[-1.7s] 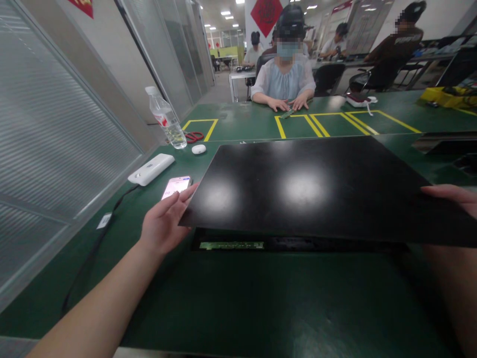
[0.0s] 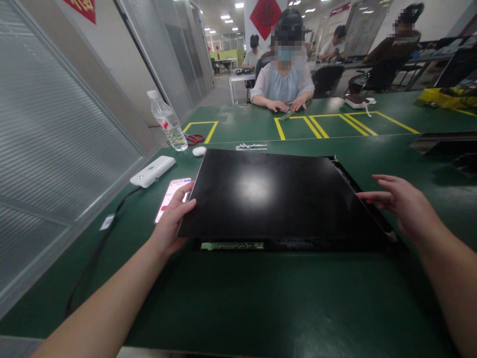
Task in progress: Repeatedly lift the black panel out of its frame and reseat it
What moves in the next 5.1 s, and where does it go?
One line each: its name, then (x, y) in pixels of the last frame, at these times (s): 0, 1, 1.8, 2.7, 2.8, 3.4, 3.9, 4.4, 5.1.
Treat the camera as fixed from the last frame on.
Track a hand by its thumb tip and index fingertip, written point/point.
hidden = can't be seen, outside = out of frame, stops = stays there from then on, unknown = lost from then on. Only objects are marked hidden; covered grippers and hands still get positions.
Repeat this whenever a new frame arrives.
left hand: (201, 201)/(197, 185) (216, 206)/(210, 186) (211, 208)/(211, 192) (218, 209)/(219, 194) (217, 209)/(218, 193) (214, 206)/(216, 191) (214, 207)/(216, 191) (215, 208)/(216, 192) (217, 214)/(218, 199)
right hand: (375, 182)/(371, 179) (374, 181)/(369, 182) (369, 182)/(362, 184) (364, 188)/(360, 190) (362, 189)/(359, 190) (360, 193)/(358, 193) (360, 194)/(359, 195) stops

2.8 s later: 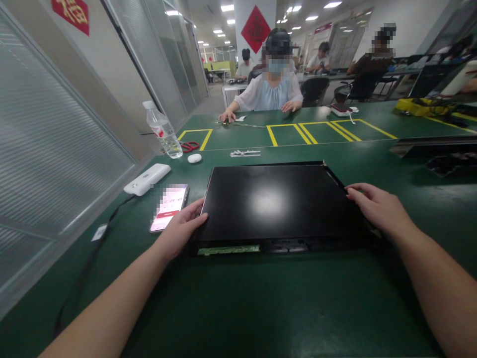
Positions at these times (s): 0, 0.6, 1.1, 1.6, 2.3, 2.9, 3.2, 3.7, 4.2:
left hand: (213, 214)/(214, 199) (210, 212)/(211, 197) (210, 213)/(212, 197) (211, 214)/(212, 198) (213, 219)/(213, 205) (193, 206)/(177, 186) (199, 210)/(195, 194) (217, 241)/(223, 219) (209, 242)/(217, 231)

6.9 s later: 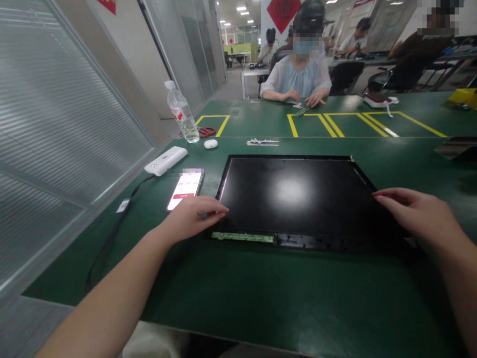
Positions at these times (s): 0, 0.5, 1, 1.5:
left hand: (222, 214)/(229, 215) (218, 205)/(220, 200) (217, 207)/(222, 199) (218, 206)/(219, 188)

